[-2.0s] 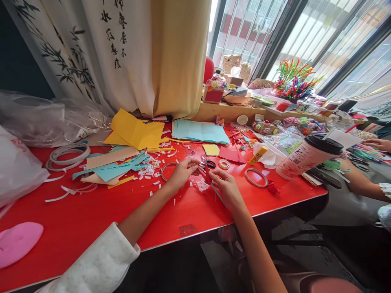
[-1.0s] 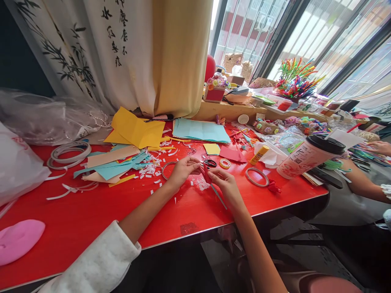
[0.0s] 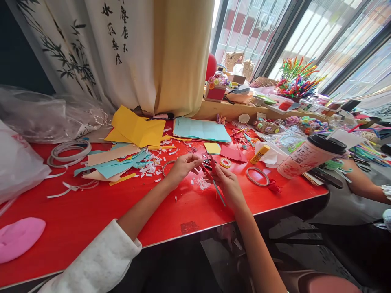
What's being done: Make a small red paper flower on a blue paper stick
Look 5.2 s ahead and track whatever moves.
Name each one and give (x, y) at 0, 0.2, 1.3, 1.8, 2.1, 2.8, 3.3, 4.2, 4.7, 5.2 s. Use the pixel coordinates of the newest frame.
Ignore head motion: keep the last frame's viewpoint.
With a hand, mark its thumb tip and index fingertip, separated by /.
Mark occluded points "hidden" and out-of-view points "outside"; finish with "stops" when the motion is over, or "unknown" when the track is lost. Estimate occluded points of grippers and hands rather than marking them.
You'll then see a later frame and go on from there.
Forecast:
blue paper stick with red tip: (216, 187) (216, 192) (207, 208) (202, 213) (201, 211) (201, 211) (200, 211) (205, 197) stops
red paper petal: (213, 165) (212, 166) (208, 169) (205, 184) (207, 177) (200, 181) (207, 187) (204, 189) (210, 187) (208, 189)
left hand: (205, 160)/(203, 163) (204, 159)/(202, 163) (196, 179)/(195, 183) (193, 178)/(194, 181) (203, 176)/(201, 178) (198, 173)/(194, 180) (195, 191)/(195, 191) (200, 185)/(199, 186) (198, 191)/(196, 192) (199, 191)/(199, 193)
right hand: (217, 167)/(209, 164) (215, 168)/(207, 165) (211, 173)/(209, 167) (210, 186)/(206, 178) (212, 185)/(209, 175) (206, 197)/(201, 185) (215, 202)/(211, 190) (216, 199)/(208, 191) (221, 201)/(215, 191) (218, 208)/(212, 195)

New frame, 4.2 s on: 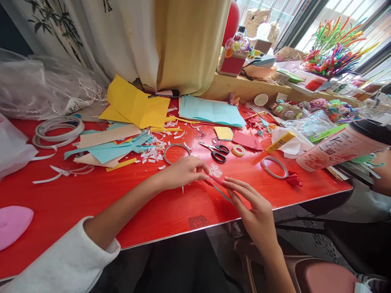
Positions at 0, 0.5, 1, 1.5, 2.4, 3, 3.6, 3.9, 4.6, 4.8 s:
blue paper stick with red tip: (220, 192) (220, 196) (220, 193) (214, 192) (210, 191) (210, 191) (210, 190) (202, 159) (197, 166) (198, 167)
red paper petal: (218, 181) (225, 179) (223, 182) (215, 175) (210, 179) (214, 178) (208, 148) (186, 138) (181, 151) (182, 153)
left hand: (212, 176)/(210, 176) (210, 183)/(206, 183) (212, 183)/(211, 185) (209, 182)/(212, 186) (205, 165)/(216, 172) (210, 172)/(209, 175) (201, 146)/(202, 147) (184, 130)/(182, 132) (182, 141)/(182, 147) (183, 144)/(183, 150)
right hand: (233, 194)/(223, 184) (237, 196)/(231, 184) (234, 204)/(230, 190) (225, 193)/(219, 180) (215, 190)/(216, 175) (219, 190)/(221, 173) (213, 191)/(214, 189) (198, 158)/(194, 151) (192, 163)/(185, 156) (192, 163)/(185, 156)

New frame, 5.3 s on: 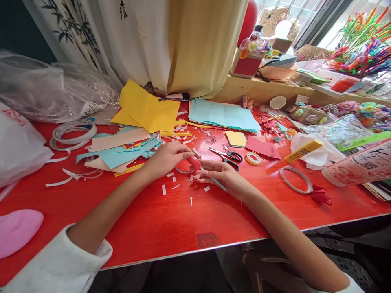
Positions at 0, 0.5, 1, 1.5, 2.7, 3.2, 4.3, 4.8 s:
blue paper stick with red tip: (212, 178) (212, 179) (212, 179) (214, 177) (217, 175) (216, 176) (217, 169) hidden
red paper petal: (194, 162) (194, 162) (194, 161) (197, 162) (198, 156) (199, 158) (202, 158) (205, 160)
left hand: (194, 154)/(195, 159) (195, 152)/(195, 158) (193, 153)/(195, 157) (196, 153)/(196, 156) (195, 142)/(195, 142) (196, 144)/(195, 149) (204, 161)/(207, 158) (204, 159)/(205, 160)
right hand: (202, 171)/(195, 161) (203, 171)/(195, 162) (202, 171)/(196, 160) (202, 166)/(198, 161) (207, 164)/(203, 156) (206, 166)/(199, 155) (208, 166)/(202, 158) (210, 164)/(207, 163)

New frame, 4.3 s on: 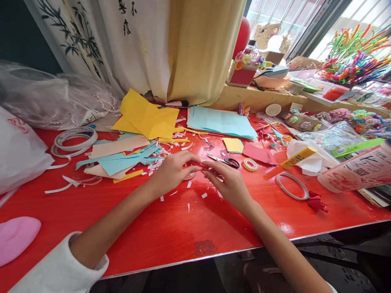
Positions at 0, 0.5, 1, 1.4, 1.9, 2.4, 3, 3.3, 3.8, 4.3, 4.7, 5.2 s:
blue paper stick with red tip: (213, 177) hidden hidden hidden (204, 185) (186, 185) (192, 180) (196, 179) (186, 177) (185, 185) (183, 184) (186, 178)
red paper petal: (199, 165) (202, 167) (200, 163) (201, 168) (192, 164) (183, 166) (187, 162) (189, 155) (183, 150) (195, 155) (201, 154) (197, 151)
left hand: (201, 168)/(204, 165) (201, 166)/(202, 167) (201, 161)/(201, 160) (202, 164)/(203, 166) (191, 147)/(194, 152) (187, 144)/(180, 161) (193, 151)/(186, 162) (195, 153)/(189, 161) (193, 153)/(186, 161) (202, 163)/(194, 173) (205, 166)/(198, 176) (198, 155)/(189, 167)
right hand: (205, 173)/(199, 165) (207, 171)/(204, 170) (206, 172)/(201, 163) (207, 171)/(201, 169) (195, 169)/(193, 176) (185, 170)/(177, 169) (186, 166)/(184, 170) (190, 160)/(189, 162) (187, 166)/(194, 168) (198, 152)/(203, 162) (198, 153)/(207, 163) (199, 151)/(200, 161)

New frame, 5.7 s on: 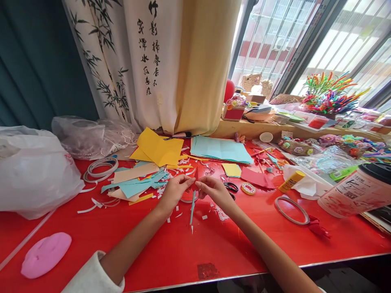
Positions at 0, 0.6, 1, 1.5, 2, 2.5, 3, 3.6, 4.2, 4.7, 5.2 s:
blue paper stick with red tip: (194, 200) (196, 205) (198, 209) (200, 207) (201, 199) (199, 200) (198, 204) (199, 197) (196, 202) (198, 206) (198, 195)
red paper petal: (196, 177) (193, 183) (191, 189) (192, 186) (191, 185) (191, 186) (189, 187) (196, 174) (193, 181) (191, 186) (198, 175)
left hand: (195, 178)/(195, 185) (195, 177)/(194, 183) (195, 177)/(191, 186) (190, 172)/(191, 180) (191, 173)/(188, 180) (195, 178)/(190, 185) (191, 175)/(185, 183) (197, 180)/(195, 183) (196, 179)/(194, 184) (190, 174)/(191, 179) (188, 171)/(192, 182)
right hand: (198, 182)/(198, 188) (192, 192)/(191, 193) (190, 194)/(192, 201) (192, 190)/(195, 198) (195, 183)/(191, 194) (193, 186)/(191, 192) (192, 190)/(195, 194) (199, 181)/(198, 186) (196, 184)/(194, 188) (192, 192)/(191, 194) (199, 181)/(194, 182)

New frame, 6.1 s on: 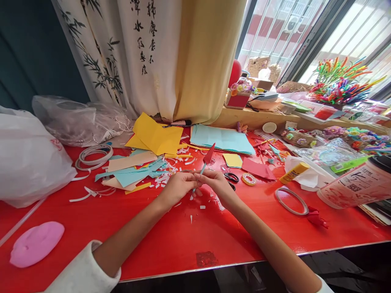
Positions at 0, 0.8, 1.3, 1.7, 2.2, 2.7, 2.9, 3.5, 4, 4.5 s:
blue paper stick with red tip: (201, 173) (198, 170) (201, 169) (206, 166) (200, 168) (201, 168) (212, 163) (193, 177) (206, 166) (197, 171)
red paper petal: (209, 155) (202, 150) (207, 149) (213, 148) (211, 153) (203, 149) (219, 152) (207, 177) (218, 155) hidden
left hand: (205, 182)/(204, 188) (205, 177)/(203, 184) (204, 173)/(206, 183) (201, 179)/(202, 178) (193, 178)/(193, 183) (194, 179)/(194, 186) (194, 170)/(191, 168) (197, 172)/(197, 181) (195, 167)/(199, 166) (195, 169)/(200, 169)
right hand: (197, 174)/(191, 180) (199, 170)/(192, 177) (204, 168)/(197, 170) (205, 169)/(204, 175) (197, 174)/(198, 177) (200, 172)/(200, 179) (207, 166)/(209, 170) (195, 180)/(192, 178) (202, 170)/(200, 172) (201, 170)/(198, 174)

